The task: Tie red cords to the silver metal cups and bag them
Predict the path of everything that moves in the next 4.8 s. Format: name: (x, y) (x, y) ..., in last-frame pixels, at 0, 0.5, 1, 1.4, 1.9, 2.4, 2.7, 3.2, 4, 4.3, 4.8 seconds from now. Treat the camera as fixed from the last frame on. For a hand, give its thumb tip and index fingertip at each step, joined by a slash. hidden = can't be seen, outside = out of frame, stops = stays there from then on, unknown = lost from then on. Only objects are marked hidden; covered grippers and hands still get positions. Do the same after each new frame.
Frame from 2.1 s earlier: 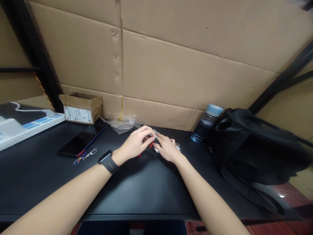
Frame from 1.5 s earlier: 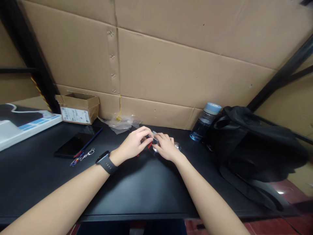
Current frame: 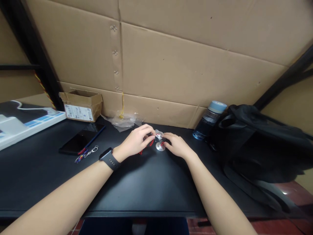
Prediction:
left hand: (154, 137)/(156, 137) (154, 137)/(156, 138) (154, 138)/(156, 139) (155, 139)/(156, 141) (155, 142)/(156, 144) (156, 144)/(157, 145) (156, 143)/(157, 145) (157, 145)/(158, 147) (157, 135)/(158, 135) (157, 137)/(157, 136) (156, 148)/(165, 136)
right hand: (166, 142)/(161, 135) (162, 141)/(159, 133) (160, 141)/(156, 132) (162, 142)/(158, 138) (164, 141)/(160, 138) (166, 135)/(162, 133) (166, 135)/(163, 133) (165, 137)/(162, 135) (162, 141)/(159, 140) (162, 141)/(160, 141) (158, 148)/(161, 146)

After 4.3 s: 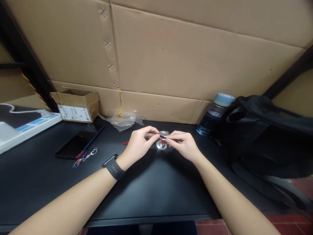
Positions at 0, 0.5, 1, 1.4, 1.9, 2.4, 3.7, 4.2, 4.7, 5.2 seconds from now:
silver metal cup: (162, 145) (162, 145) (162, 145) (161, 145) (165, 139) (164, 137) (173, 134) (175, 133) (190, 126) (177, 134)
round clear lid with red cord: (162, 137) (160, 139) (154, 136) (139, 122) (151, 137) (159, 137) (174, 135) (177, 134) (192, 127) (179, 134)
small clear plastic bag: hidden hidden hidden hidden hidden hidden (124, 119) (128, 111) (173, 153) (176, 169)
left hand: (160, 136)/(159, 135) (159, 148)/(168, 135) (159, 143)/(159, 131) (147, 127)/(144, 118) (159, 146)/(157, 134) (164, 145)/(164, 131) (136, 128)/(134, 123) (125, 113)/(127, 106) (166, 154)/(168, 157) (169, 180)/(176, 169)
right hand: (165, 140)/(163, 140) (161, 148)/(164, 145) (167, 137)/(163, 138) (165, 145)/(162, 145) (166, 135)/(167, 135) (163, 138)/(164, 138) (167, 137)/(167, 130) (169, 136)/(169, 129) (181, 125)/(184, 120) (171, 138)/(172, 130)

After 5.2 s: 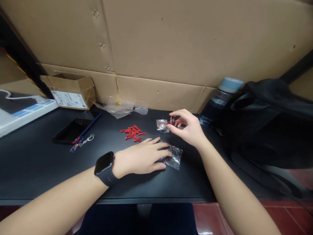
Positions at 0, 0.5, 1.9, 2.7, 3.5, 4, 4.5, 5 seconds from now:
silver metal cup: (176, 121) (173, 131) (173, 142) (172, 140) (168, 148) (166, 143) (164, 139) (161, 133)
round clear lid with red cord: (178, 122) (175, 131) (174, 142) (174, 140) (169, 146) (167, 142) (165, 138) hidden
small clear plastic bag: (173, 157) (172, 153) (159, 139) (160, 144) (156, 136) (157, 136) (157, 134) (159, 136)
left hand: (165, 167)/(173, 157) (165, 153)/(166, 151) (159, 156)/(166, 148) (159, 155)/(161, 144) (157, 146)/(157, 139) (157, 147)/(159, 137) (158, 149)/(162, 137) (158, 149)/(165, 135)
right hand: (169, 126)/(170, 117) (166, 138)/(164, 129) (173, 152)/(166, 141) (170, 149)/(165, 140) (166, 159)/(166, 150) (161, 152)/(160, 144) (161, 145)/(157, 136) (161, 136)/(155, 128)

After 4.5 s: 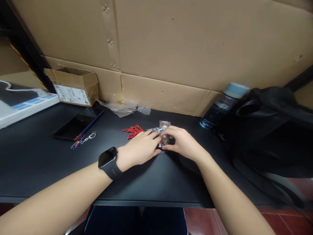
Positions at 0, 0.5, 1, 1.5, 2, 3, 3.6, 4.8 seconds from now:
silver metal cup: (167, 140) (164, 134) (166, 131) (164, 130) (162, 128) (160, 134) (160, 138) (162, 133)
round clear lid with red cord: (168, 139) hidden hidden hidden hidden hidden hidden (162, 133)
small clear plastic bag: (160, 134) (161, 137) (164, 137) (163, 137) (161, 128) (159, 135) (159, 138) (161, 133)
left hand: (161, 150)/(165, 138) (161, 151)/(168, 137) (158, 142)/(165, 133) (153, 135)/(156, 136) (154, 128)/(159, 124) (154, 133)/(158, 129) (154, 137)/(159, 139) (156, 134)/(159, 132)
right hand: (163, 147)/(160, 137) (164, 137)/(158, 128) (162, 134)/(159, 127) (170, 132)/(164, 131) (166, 130)/(165, 131) (164, 135)/(167, 138) (165, 141)/(159, 139) (165, 138)/(161, 130)

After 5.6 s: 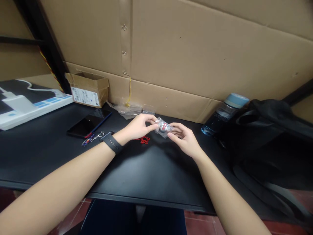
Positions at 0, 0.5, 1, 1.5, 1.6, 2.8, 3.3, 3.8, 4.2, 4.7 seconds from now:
silver metal cup: (164, 127) (172, 127) (178, 131) stops
round clear lid with red cord: (164, 127) (172, 126) (179, 130) stops
small clear plastic bag: (163, 128) (171, 128) (178, 131) stops
silver metal cup: hidden (184, 139) (184, 139) (184, 139) (185, 139) (181, 151) (176, 152) stops
left hand: (160, 127)/(160, 126) (160, 132)/(162, 130) (158, 136)/(159, 137) (158, 138)/(158, 140) (158, 138)/(158, 140) (158, 142)/(161, 132) stops
right hand: (168, 135)/(168, 127) (177, 127)/(178, 119) (183, 132)/(182, 131) (182, 135)/(182, 130) (182, 138)/(182, 129) (182, 155)/(183, 149) (178, 156)/(176, 150) stops

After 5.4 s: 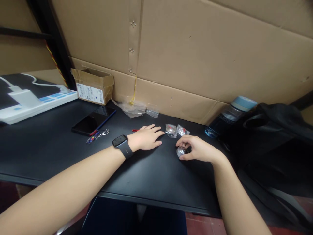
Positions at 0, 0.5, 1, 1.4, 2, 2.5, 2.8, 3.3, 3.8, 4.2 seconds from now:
left hand: (162, 143)/(164, 134) (161, 142)/(164, 133) (146, 130)/(150, 130) (145, 129)/(145, 131) (146, 130)/(146, 132) (146, 129)/(146, 132) (147, 129)/(148, 131) (147, 128)/(151, 129) (149, 125)/(149, 127) (150, 127)/(149, 129)

